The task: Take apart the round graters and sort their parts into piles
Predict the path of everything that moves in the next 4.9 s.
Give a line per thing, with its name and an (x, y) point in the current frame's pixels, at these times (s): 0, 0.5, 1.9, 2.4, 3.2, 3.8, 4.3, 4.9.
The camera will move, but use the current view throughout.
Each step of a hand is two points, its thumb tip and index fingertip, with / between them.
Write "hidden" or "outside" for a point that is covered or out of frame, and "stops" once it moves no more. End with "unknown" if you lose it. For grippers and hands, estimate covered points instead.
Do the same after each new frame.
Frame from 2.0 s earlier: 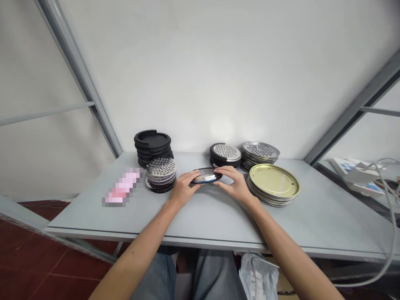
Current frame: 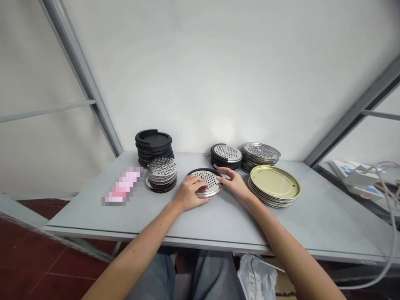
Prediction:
black plastic holder with clip: (204, 177) (205, 177) (211, 176) (210, 179) (207, 176) (202, 173) (208, 166) (214, 175)
silver perforated grater lid: (205, 183) (206, 184) (212, 162) (211, 179) (226, 159) (218, 171) (205, 184) (204, 187)
gold and blue metal base with spiked insert: hidden hidden (211, 167) (211, 183) (227, 166) (220, 175) hidden hidden
left hand: (210, 197)/(209, 187) (210, 202)/(212, 187) (199, 178)/(198, 170) (202, 184)/(204, 176) (195, 175)/(194, 167) (192, 177)/(188, 165) (208, 172)/(210, 162) (216, 191)/(219, 175)
right hand: (218, 176)/(216, 169) (218, 177)/(217, 170) (230, 170)/(225, 165) (219, 186)/(216, 176) (249, 162)/(241, 160) (224, 175)/(223, 170) (206, 202)/(204, 192) (228, 177)/(222, 174)

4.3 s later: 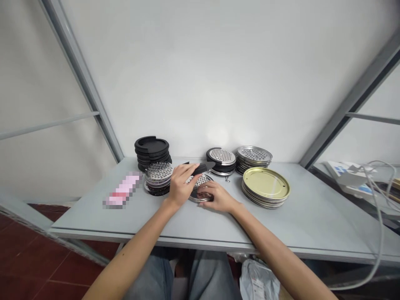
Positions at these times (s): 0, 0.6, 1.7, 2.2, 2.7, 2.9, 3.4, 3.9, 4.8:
black plastic holder with clip: (199, 168) (206, 177) (206, 177) (189, 146) (160, 143) (162, 144) (154, 143) stops
left hand: (199, 174)/(200, 165) (207, 191)/(209, 177) (207, 182)/(209, 172) (144, 141)/(143, 135) (143, 142)/(142, 140) stops
right hand: (200, 203)/(197, 194) (220, 179)/(214, 176) (217, 183)/(212, 172) (204, 152)/(201, 144) (175, 144)/(170, 138) (179, 146)/(172, 140) (167, 149)/(165, 139) (161, 150)/(163, 145) (156, 140)/(165, 134)

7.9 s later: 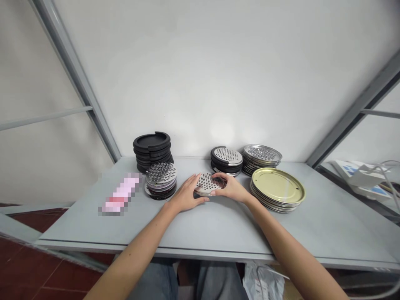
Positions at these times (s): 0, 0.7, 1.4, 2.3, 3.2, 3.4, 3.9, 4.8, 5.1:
left hand: (208, 201)/(202, 174) (207, 195)/(202, 172) (207, 198)/(207, 179) (207, 193)/(207, 179) (205, 203)/(206, 184) (207, 213)/(202, 177) (210, 202)/(202, 172) (207, 199)/(204, 179) (199, 181)/(201, 176)
right hand: (211, 193)/(212, 178) (211, 193)/(206, 183) (210, 196)/(205, 186) (212, 190)/(206, 182) (210, 201)/(208, 177) (211, 207)/(210, 176) (213, 201)/(211, 173) (213, 192)/(211, 175) (218, 182)/(214, 174)

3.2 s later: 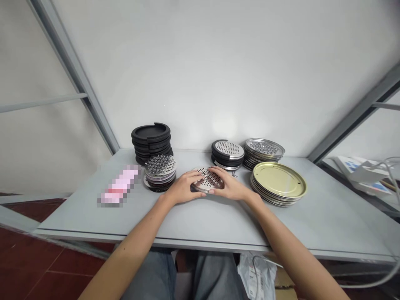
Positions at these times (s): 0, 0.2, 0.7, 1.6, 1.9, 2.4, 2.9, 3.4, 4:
silver perforated grater lid: (207, 180) (207, 183) (209, 176) (208, 177) (206, 171) (204, 172) (205, 175) (205, 175) (206, 179)
gold and blue metal base with spiked insert: hidden hidden hidden hidden (206, 174) (204, 178) (204, 181) (204, 183) (205, 189)
left hand: (205, 196)/(206, 177) (206, 205)/(202, 170) (210, 195)/(203, 165) (207, 192)/(204, 172) (199, 174)/(201, 169) (204, 179)/(195, 162) (207, 184)/(198, 162) (206, 188)/(199, 163) (206, 200)/(206, 172)
right hand: (210, 194)/(208, 170) (211, 199)/(210, 169) (212, 194)/(212, 166) (213, 185)/(211, 168) (219, 175)/(215, 167) (214, 179)/(213, 171) (213, 183)/(208, 175) (212, 185)/(206, 177) (212, 187)/(206, 180)

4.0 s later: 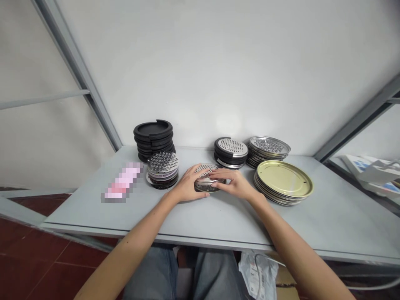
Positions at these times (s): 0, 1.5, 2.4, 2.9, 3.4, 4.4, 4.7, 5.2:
silver perforated grater lid: (208, 177) (221, 153) (284, 137) (277, 141) (272, 144) stops
gold and blue metal base with spiked insert: (208, 187) (213, 186) (212, 186) (212, 186) (212, 186) (213, 185) (217, 189) (217, 191)
left hand: (208, 198)/(208, 169) (203, 175)/(197, 157) (203, 177)/(204, 172) (203, 177)/(204, 172) (202, 177)/(204, 173) (208, 191)/(202, 169) (204, 182)/(205, 173) (200, 181)/(204, 178)
right hand: (214, 185)/(208, 178) (240, 160)/(239, 153) (291, 142)/(304, 142) (285, 140)/(293, 141) (298, 145)/(300, 142) (216, 173)/(211, 172) (225, 165)/(215, 170) (224, 166)/(218, 172)

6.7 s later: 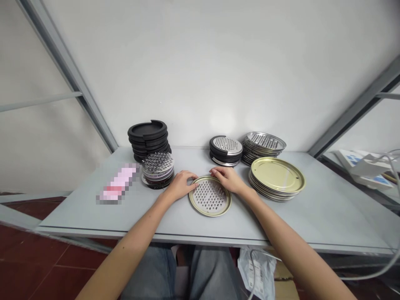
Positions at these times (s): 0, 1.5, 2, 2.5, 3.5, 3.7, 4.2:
left hand: (198, 184)/(200, 180) (197, 182)/(200, 182) (196, 181)/(200, 180) (197, 180)/(201, 178) (196, 180)/(199, 178) (195, 181)/(199, 175) (196, 175)/(199, 173)
right hand: (213, 171)/(211, 177) (212, 173)/(209, 176) (212, 174)/(209, 176) (212, 175)/(209, 177) (205, 180)/(203, 181) (204, 179)/(202, 181) (206, 182)/(206, 184)

